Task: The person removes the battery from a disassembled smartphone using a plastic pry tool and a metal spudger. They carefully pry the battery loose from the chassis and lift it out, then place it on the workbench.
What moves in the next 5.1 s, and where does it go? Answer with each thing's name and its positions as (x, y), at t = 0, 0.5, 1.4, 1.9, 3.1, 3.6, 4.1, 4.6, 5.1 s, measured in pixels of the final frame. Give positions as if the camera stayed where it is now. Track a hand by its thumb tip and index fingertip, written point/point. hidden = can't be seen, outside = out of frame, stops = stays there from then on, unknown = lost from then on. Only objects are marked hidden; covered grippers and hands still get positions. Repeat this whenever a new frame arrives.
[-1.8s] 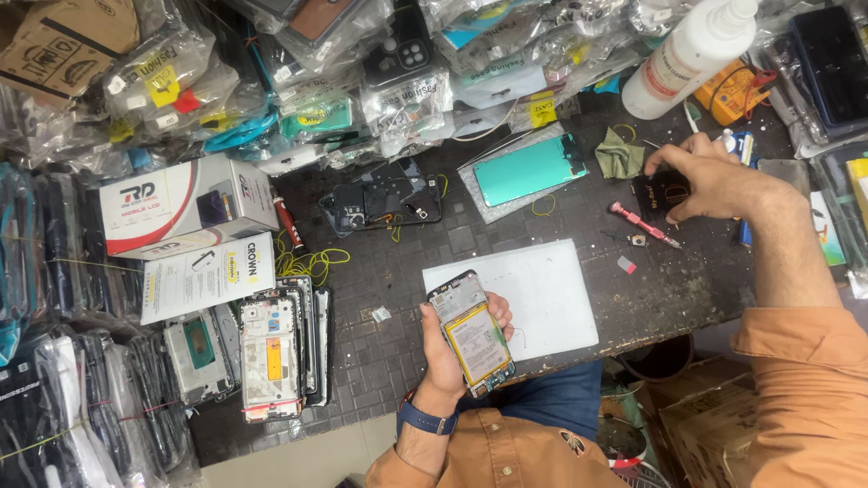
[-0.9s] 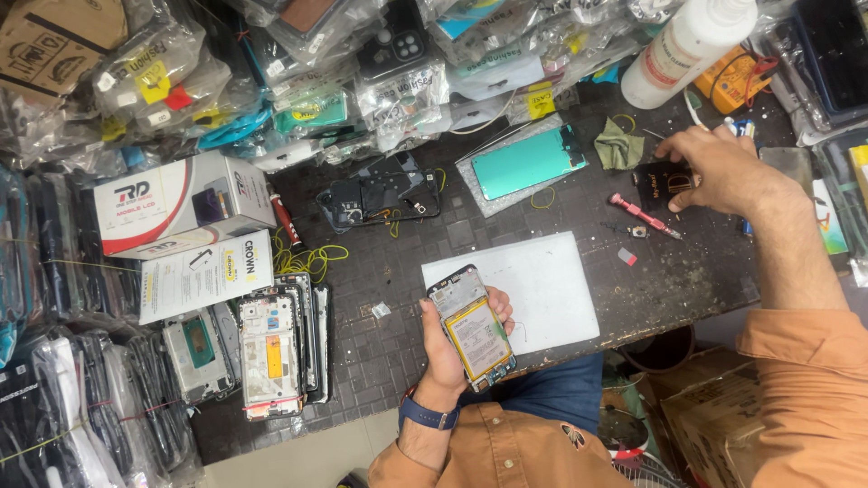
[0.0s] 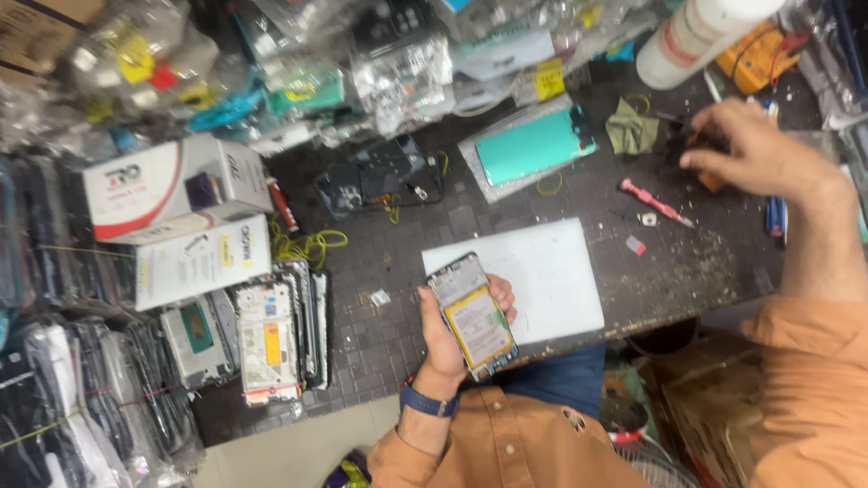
opened smartphone with yellow-edged battery: (472, 317) (472, 317) (476, 311) (475, 308) (474, 311) (493, 337) (505, 292) (469, 305) (477, 301)
black and orange plastic pry card: (705, 152) (756, 107) (574, 268) (562, 263) (535, 326) (486, 300) (553, 258) (521, 348) (608, 282)
left hand: (413, 281)/(489, 298) (411, 288)/(491, 298) (418, 285)/(498, 292) (422, 284)/(502, 289) (439, 290)/(490, 273) (453, 302)/(483, 285) (427, 309)/(481, 275) (407, 295)/(484, 264) (427, 286)/(492, 264)
right hand: (683, 165)/(698, 130) (734, 97)/(784, 46) (573, 238)/(571, 221) (572, 240)/(570, 210) (536, 322)/(533, 302) (477, 306)/(463, 288) (552, 241)/(540, 227) (531, 336)/(519, 312) (605, 288)/(623, 265)

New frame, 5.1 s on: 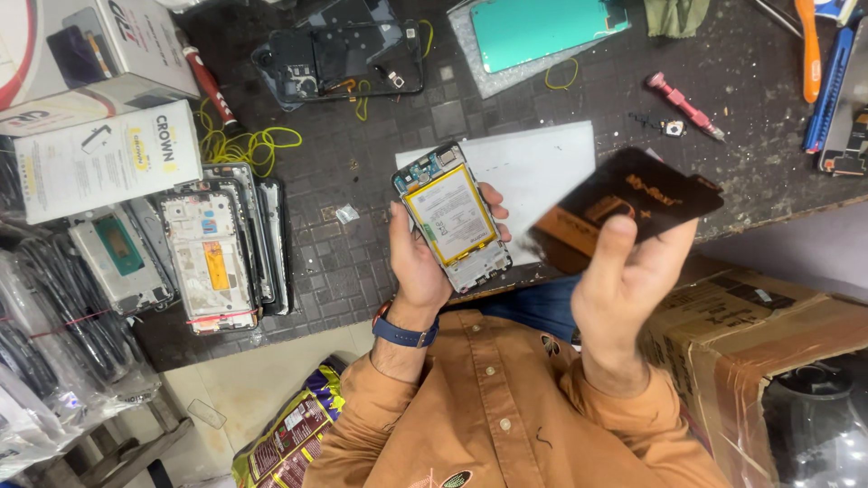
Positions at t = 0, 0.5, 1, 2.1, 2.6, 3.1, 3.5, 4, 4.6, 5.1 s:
black and orange plastic pry card: (621, 210) (583, 170) (587, 173) (592, 175) (549, 216) (572, 213) (573, 209) (551, 192) (554, 189) (569, 192)
left hand: (390, 198)/(472, 172) (398, 200)/(471, 171) (396, 201)/(473, 174) (399, 201)/(475, 173) (400, 203)/(451, 176) (408, 202)/(473, 168) (410, 206)/(476, 172) (410, 207)/(473, 172) (407, 203)/(469, 173) (401, 189)/(469, 169)
right hand: (619, 220)/(643, 188) (582, 173)/(629, 137) (583, 180)/(631, 148) (587, 191)/(638, 161) (500, 222)/(502, 192) (492, 223)/(506, 202) (490, 209)/(500, 195) (489, 211)/(496, 195) (495, 232)/(506, 215) (503, 239)/(506, 227)

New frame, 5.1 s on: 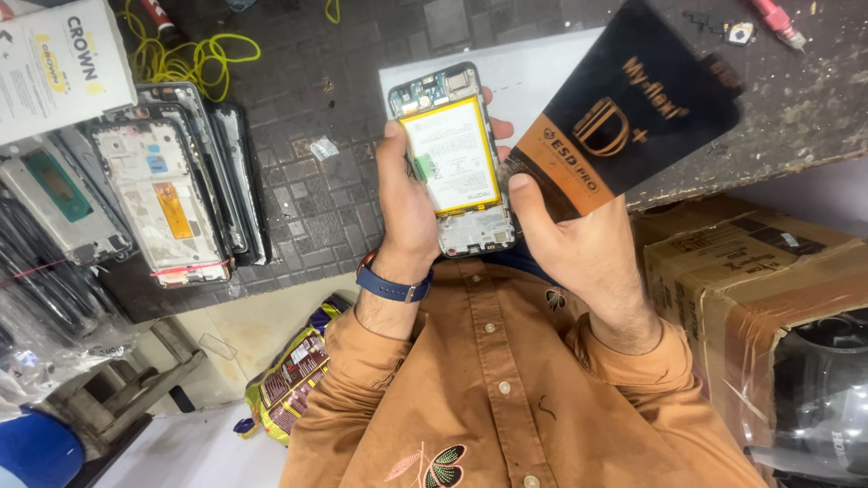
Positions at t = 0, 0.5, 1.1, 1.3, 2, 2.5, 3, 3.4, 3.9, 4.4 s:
black and orange plastic pry card: (608, 122) (632, 102) (709, 128) (574, 41) (563, 41) stops
left hand: (388, 117)/(476, 88) (390, 114)/(481, 83) (377, 123)/(479, 94) (365, 130)/(462, 92) (377, 139)/(469, 105) (384, 143)/(471, 106) (384, 146)/(470, 103) (400, 165)/(473, 109) (411, 184)/(481, 115) (413, 186)/(482, 117)
right hand: (516, 182)/(521, 167) (539, 169)/(531, 157) (610, 126)/(614, 113) (572, 128)/(625, 92) (492, 179)/(497, 158) (509, 171)/(506, 154) (510, 168)/(507, 150) (504, 182)/(508, 166) (505, 179)/(514, 178) (514, 187)/(520, 169)

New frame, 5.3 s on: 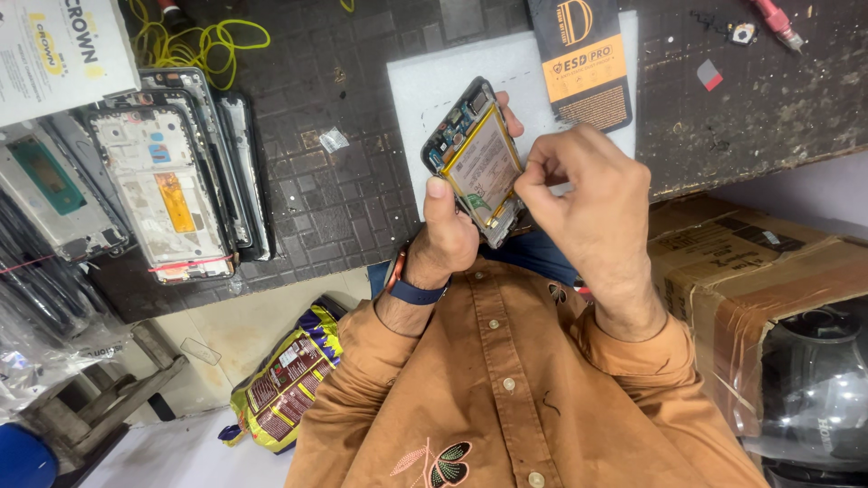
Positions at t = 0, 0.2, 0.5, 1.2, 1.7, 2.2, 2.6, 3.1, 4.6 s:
right hand: (527, 162)/(538, 157) (534, 169)/(539, 147) (524, 167)/(525, 151) (526, 155)/(527, 144) (529, 180)/(537, 168) (526, 172)/(536, 165) (537, 171)/(538, 162) (525, 160)/(538, 157) (525, 140)/(541, 136)

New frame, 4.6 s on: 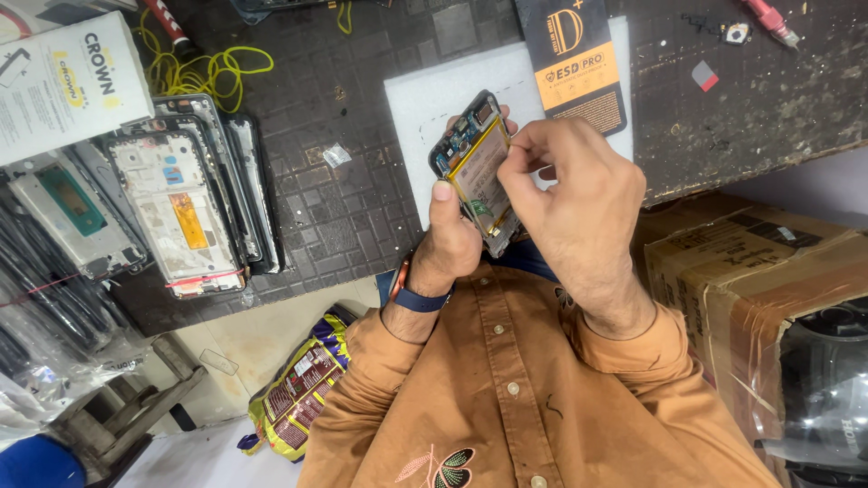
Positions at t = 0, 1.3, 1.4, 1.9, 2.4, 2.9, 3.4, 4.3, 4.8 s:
black and orange plastic pry card: (568, 42) (568, 42) (568, 42) (568, 42) (568, 42) (568, 42) (568, 42) (566, 48) (653, 60)
left hand: (436, 184)/(484, 112) (399, 151)/(485, 120) (396, 151)/(483, 120) (395, 156)/(482, 121) (404, 155)/(488, 123) stops
right hand: (515, 149)/(529, 144) (516, 180)/(517, 161) (516, 180)/(518, 165) (516, 185)/(519, 171) (522, 188)/(543, 154) (516, 293)/(543, 259) (501, 299)/(538, 250) (542, 141)/(625, 82) (594, 147)/(622, 114)

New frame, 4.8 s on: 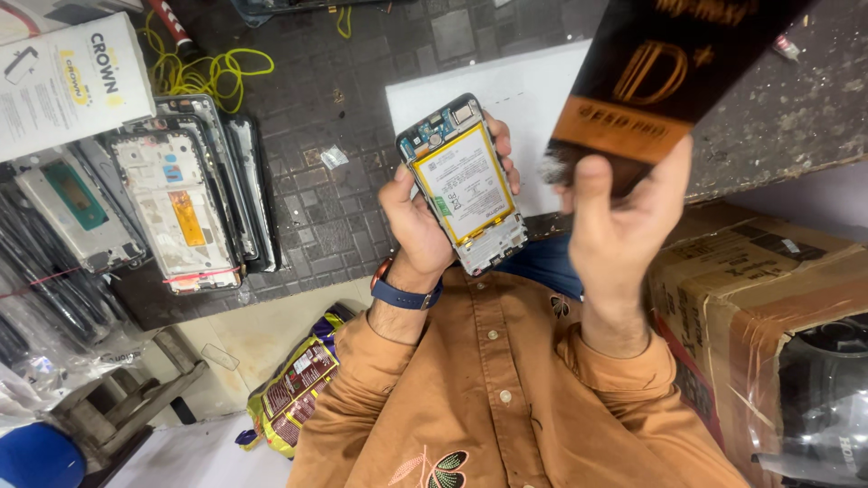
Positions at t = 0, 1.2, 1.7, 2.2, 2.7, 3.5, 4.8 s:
black and orange plastic pry card: (648, 75) (592, 129) (613, 119) (600, 124) (594, 122) (579, 173) (575, 170)
left hand: (401, 162)/(489, 134) (404, 164)/(488, 134) (404, 162)/(497, 130) (412, 170)/(497, 137) (407, 155)/(488, 121) (408, 150)/(492, 123) (394, 142)/(450, 106)
right hand: (587, 160)/(617, 127) (510, 192)/(517, 168) (513, 178)/(516, 164) (512, 193)/(515, 169) (520, 193)/(528, 160) (520, 204)/(522, 179) (516, 199)/(518, 177)

